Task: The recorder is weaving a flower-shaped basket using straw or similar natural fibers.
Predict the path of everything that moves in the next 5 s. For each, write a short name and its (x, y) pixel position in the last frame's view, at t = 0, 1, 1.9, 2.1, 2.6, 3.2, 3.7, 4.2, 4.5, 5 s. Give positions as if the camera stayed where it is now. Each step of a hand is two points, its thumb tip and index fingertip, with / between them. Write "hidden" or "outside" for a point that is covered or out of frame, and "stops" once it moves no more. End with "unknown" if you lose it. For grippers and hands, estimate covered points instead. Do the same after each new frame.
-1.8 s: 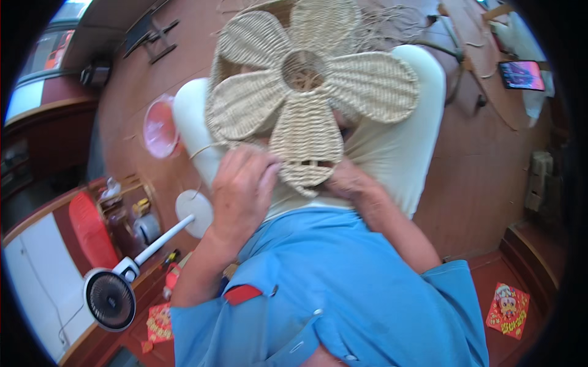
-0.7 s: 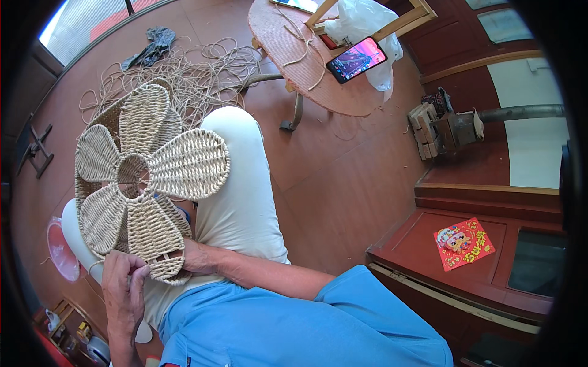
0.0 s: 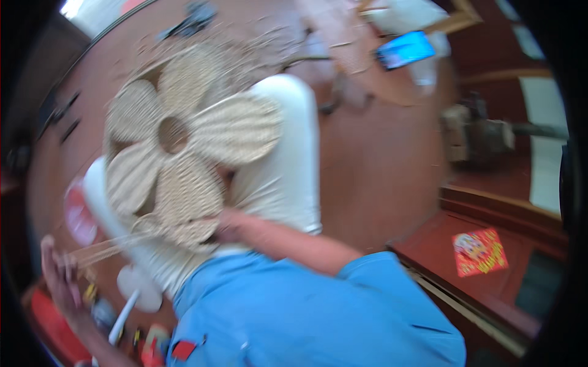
flower-shaped woven basket: (174, 141) (186, 138) (184, 138) (183, 139) (180, 140) (175, 142) (185, 138) stops
long straw weaving cord: (110, 246) (149, 243) (111, 244) (155, 240) (119, 255) (143, 230) (104, 246) (152, 217) (116, 234) (114, 235)
left hand: (45, 244)/(53, 242) (149, 245)/(149, 244) (67, 263)/(63, 245) (154, 246)/(153, 237) (53, 267)/(53, 269) (150, 228)/(143, 234) (158, 217)/(150, 218) (146, 226)/(141, 223) (172, 231)/(170, 227) (176, 230)/(172, 227)
right hand: (186, 224)/(175, 220) (189, 219)/(176, 206) (191, 219)/(176, 205) (189, 215)/(174, 203) (189, 222)/(172, 207) (185, 216)/(163, 210) (190, 222)/(180, 215) (199, 222)/(190, 213) (196, 219)/(186, 212) (194, 218)/(185, 209)

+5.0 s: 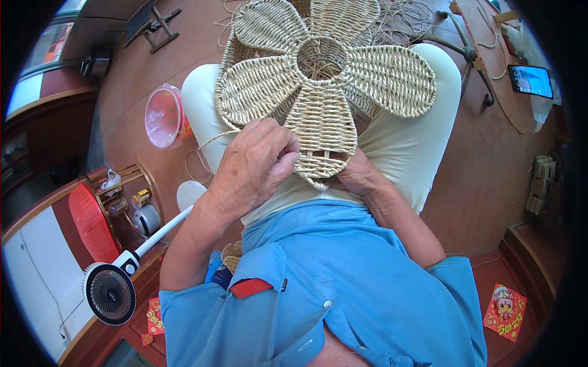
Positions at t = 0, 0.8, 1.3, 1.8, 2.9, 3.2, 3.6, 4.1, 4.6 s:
long straw weaving cord: (211, 140) (215, 143) (282, 153) (245, 133) (244, 129) (244, 128) (238, 127) (232, 126) (221, 127)
left hand: (290, 156)/(288, 151) (286, 161)/(284, 153) (270, 160)/(266, 149) (289, 160)/(290, 152) (312, 157)/(324, 149) (307, 160)/(316, 151) (324, 161)/(328, 151) (345, 180)/(354, 168) (349, 169)/(355, 160)
right hand: (310, 151)/(300, 139) (307, 157)/(298, 145) (340, 161)/(322, 143) (345, 165)/(322, 150) (329, 154)/(317, 143) (338, 155)/(322, 143) (345, 158)/(326, 146) (356, 181)/(365, 158) (352, 161)/(352, 154)

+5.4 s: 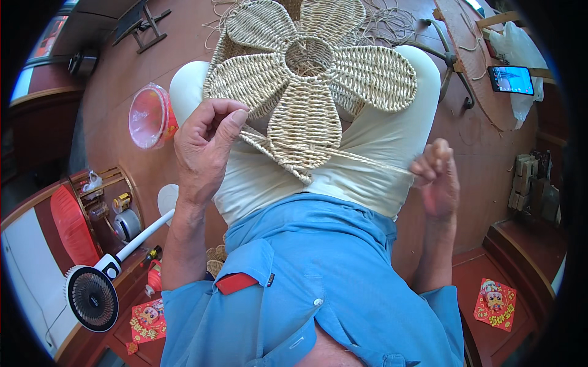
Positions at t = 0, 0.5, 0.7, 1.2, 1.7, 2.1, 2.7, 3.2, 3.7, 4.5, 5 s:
long straw weaving cord: (358, 158) (375, 150) (349, 155) (378, 155) (395, 173) (340, 158) (422, 168) (368, 161) (343, 159) (402, 177) (438, 179)
left hand: (240, 114)/(242, 110) (264, 119)/(264, 114) (263, 125)/(264, 118) (202, 107)/(206, 101) (157, 108)/(162, 102) (208, 106)/(211, 101) (193, 103)/(198, 98) (291, 154)/(294, 145) (295, 157)/(298, 148) (320, 160)/(325, 152) (318, 160)/(320, 153)
right hand: (451, 152)/(443, 167) (355, 181)/(366, 163) (348, 168)/(350, 154) (474, 160)/(473, 167) (517, 218)/(507, 222) (345, 168)/(348, 155) (523, 216)/(521, 224) (379, 169)/(383, 153) (347, 161)/(349, 164) (325, 157)/(327, 150) (326, 163)/(319, 156)

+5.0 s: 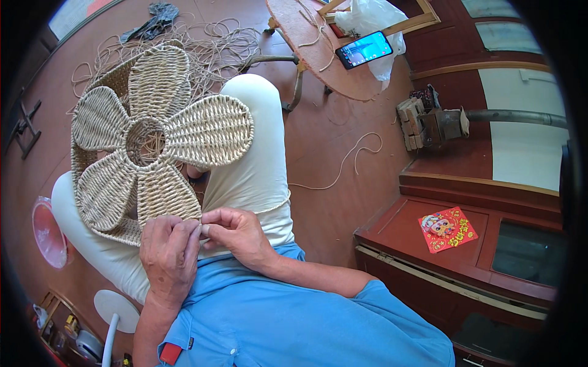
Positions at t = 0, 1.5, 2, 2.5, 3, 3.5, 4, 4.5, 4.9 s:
long straw weaving cord: (312, 187) (310, 186) (308, 183) (307, 183) (291, 195) (227, 211) (269, 184) (270, 189) (270, 193)
left hand: (194, 230)/(192, 224) (188, 228)/(186, 221) (188, 228)/(183, 224) (196, 232)/(200, 216) (94, 242)/(93, 230) unknown
right hand: (204, 226)/(197, 221) (197, 221)/(198, 208) (194, 222)/(197, 210) (199, 225)/(202, 211) (218, 234)/(223, 220) (415, 125)/(413, 135) (375, 138)/(372, 131) (217, 215)/(214, 210) (212, 216)/(208, 213)

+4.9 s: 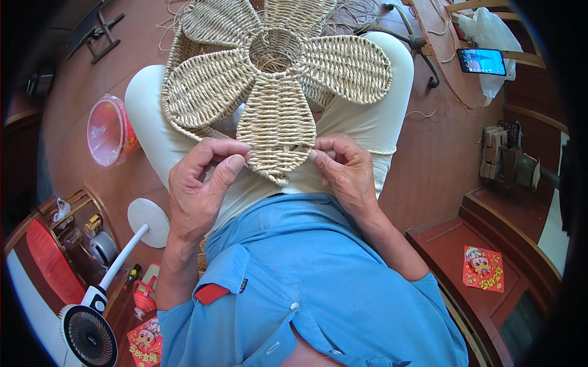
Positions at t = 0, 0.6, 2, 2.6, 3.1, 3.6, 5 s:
long straw weaving cord: (379, 152) (364, 153) (380, 150) (342, 123) (340, 152) (319, 152) (341, 142)
left hand: (239, 161)/(244, 150) (265, 159)/(269, 147) (300, 172)/(319, 147) (42, 155)/(46, 139) (37, 154)/(40, 142) (296, 151)/(308, 136) (276, 173)/(278, 165)
right hand: (312, 153)/(307, 149) (314, 149)/(305, 146) (303, 168)/(315, 140) (472, 125)/(464, 125) (479, 153)/(477, 160) (327, 166)/(316, 111) (300, 177)/(300, 160)

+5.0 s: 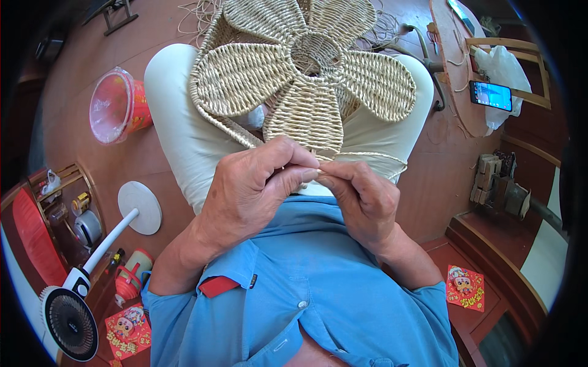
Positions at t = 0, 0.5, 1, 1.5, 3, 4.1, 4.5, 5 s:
long straw weaving cord: (367, 154) (395, 158) (388, 153) (386, 151) (279, 96) (308, 182) (312, 186) (271, 185)
left hand: (304, 174)/(306, 166) (249, 142)/(248, 120) (273, 150)/(280, 117) (274, 155)/(285, 115) (96, 142)/(95, 132) (239, 163)/(235, 155) (228, 151)/(225, 148) (228, 153)/(226, 147)
right hand: (323, 181)/(326, 165) (336, 164)/(338, 160) (320, 163)/(320, 157) (318, 161)/(322, 159) (494, 94)/(490, 90) (455, 139)/(450, 138) (364, 161)/(363, 157) (317, 161)/(321, 155)

